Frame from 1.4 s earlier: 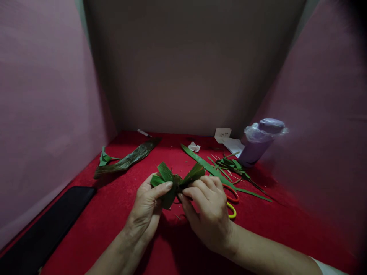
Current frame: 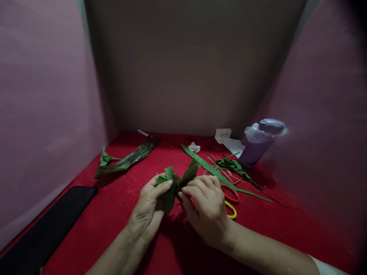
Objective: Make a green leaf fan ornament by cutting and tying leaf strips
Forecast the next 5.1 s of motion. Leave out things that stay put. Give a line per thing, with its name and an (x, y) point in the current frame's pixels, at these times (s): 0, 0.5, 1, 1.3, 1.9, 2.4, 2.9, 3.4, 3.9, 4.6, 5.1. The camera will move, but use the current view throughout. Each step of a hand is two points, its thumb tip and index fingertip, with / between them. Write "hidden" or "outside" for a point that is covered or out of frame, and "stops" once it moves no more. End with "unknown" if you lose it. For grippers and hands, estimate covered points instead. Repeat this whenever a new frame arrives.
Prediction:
left hand: (175, 182)/(173, 175) (175, 183)/(173, 177) (175, 183)/(174, 177) (175, 183)/(174, 176) (173, 181)/(171, 175) (174, 181)/(172, 174) (177, 182)/(175, 178) (173, 182)/(172, 177) (169, 180)/(158, 162) (172, 184)/(175, 179) (172, 184)/(173, 181)
right hand: (183, 192)/(183, 195) (183, 192)/(182, 196) (182, 192)/(182, 195) (182, 192)/(182, 195) (184, 190)/(185, 192) (185, 189)/(185, 190) (186, 187)/(188, 192) (185, 189)/(187, 189) (188, 187)/(188, 188) (188, 192)/(186, 193) (187, 191)/(185, 192)

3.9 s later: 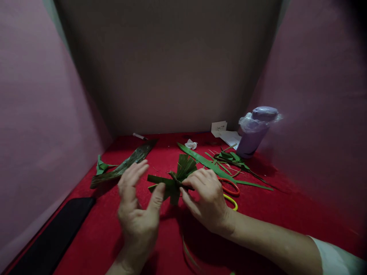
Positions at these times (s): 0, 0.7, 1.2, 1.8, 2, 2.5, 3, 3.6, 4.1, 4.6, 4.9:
green leaf fan ornament with trailing tie strip: (175, 181) (174, 183) (176, 183) (177, 183) (177, 183) (177, 183) (175, 184) (174, 184) (175, 183) (173, 178) (163, 173)
left hand: (161, 183)/(147, 167) (166, 186)/(169, 181) (167, 186)/(168, 183) (171, 184)/(168, 180) (171, 186)/(167, 180) (171, 186)/(167, 180) (168, 183)/(166, 179) (171, 183)/(168, 180) (156, 176)/(144, 164) (167, 180)/(165, 175) (155, 178)/(152, 174)

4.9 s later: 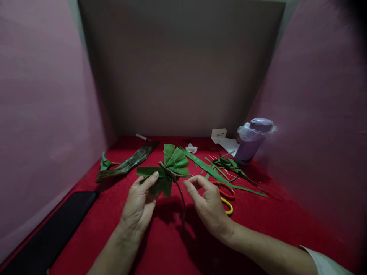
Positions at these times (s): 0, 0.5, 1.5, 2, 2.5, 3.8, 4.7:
green leaf fan ornament with trailing tie strip: (166, 171) (166, 172) (172, 173) (171, 173) (166, 172) (164, 182) (164, 187)
left hand: (159, 175)/(156, 172) (158, 176)/(155, 174) (163, 175)/(159, 174) (164, 176)/(162, 173) (159, 176)/(155, 173) (169, 203)/(176, 196) (156, 175)/(152, 168)
right hand: (187, 181)/(188, 189) (179, 189)/(180, 186) (181, 183)/(185, 189) (181, 183)/(184, 190) (182, 185)/(183, 191) (180, 184)/(180, 188) (176, 165)/(175, 164)

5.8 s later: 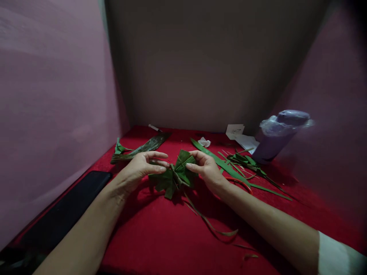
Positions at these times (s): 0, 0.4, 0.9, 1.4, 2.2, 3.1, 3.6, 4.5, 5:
green leaf fan ornament with trailing tie strip: (174, 173) (173, 171) (173, 172) (172, 171) (174, 164) stops
left hand: (167, 169)/(168, 157) (168, 168)/(168, 157) (170, 168)/(169, 157) (169, 168)/(168, 156) (171, 161)/(167, 151) (176, 162)/(167, 148) (175, 161)/(167, 146) (175, 162)/(168, 146) (175, 160)/(165, 148)
right hand: (187, 165)/(187, 158) (187, 165)/(187, 157) (187, 164)/(188, 156) (187, 164)/(188, 156) (181, 171)/(183, 172) (181, 173)/(182, 176) (181, 172)/(182, 175) stops

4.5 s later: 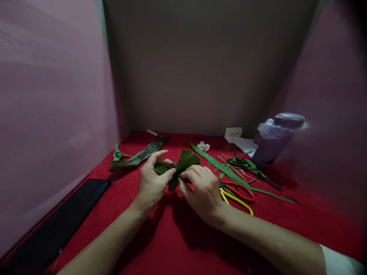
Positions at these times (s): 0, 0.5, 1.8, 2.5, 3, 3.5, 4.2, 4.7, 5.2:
green leaf fan ornament with trailing tie strip: (177, 168) (176, 169) (177, 172) (167, 165) (168, 173) (166, 173) (169, 168) (170, 166) (175, 165)
left hand: (176, 168)/(168, 152) (175, 166)/(165, 154) (178, 168)/(168, 157) (163, 162)/(154, 154) (166, 167)/(158, 161) (163, 174)/(155, 159) (176, 182)/(181, 183) (176, 177)/(177, 181) (182, 178)/(185, 176)
right hand: (182, 178)/(182, 181) (180, 178)/(181, 179) (181, 178)/(182, 180) (182, 183)/(185, 184) (182, 191)/(184, 190) (188, 195)/(184, 194) (190, 208)/(188, 205) (231, 222)/(229, 231) (238, 232)/(249, 251)

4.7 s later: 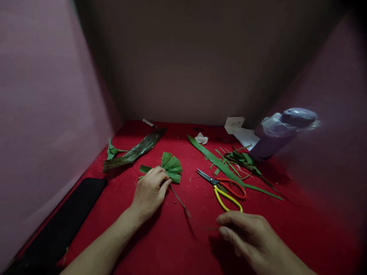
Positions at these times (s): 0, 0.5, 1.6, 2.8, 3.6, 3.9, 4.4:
green leaf fan ornament with trailing tie strip: (165, 168) (168, 170) (163, 176) (163, 175) (164, 176) (165, 173) (166, 170)
left hand: (170, 180)/(171, 183) (176, 185)/(179, 182) (204, 242)/(213, 240) (153, 188)/(158, 176) (164, 173)/(161, 163) (162, 172)/(160, 161) (160, 170)/(159, 158)
right hand: (220, 228)/(218, 234) (225, 238)/(234, 253) (211, 235)/(208, 238) (175, 174)/(177, 175) (172, 178)/(172, 179) stops

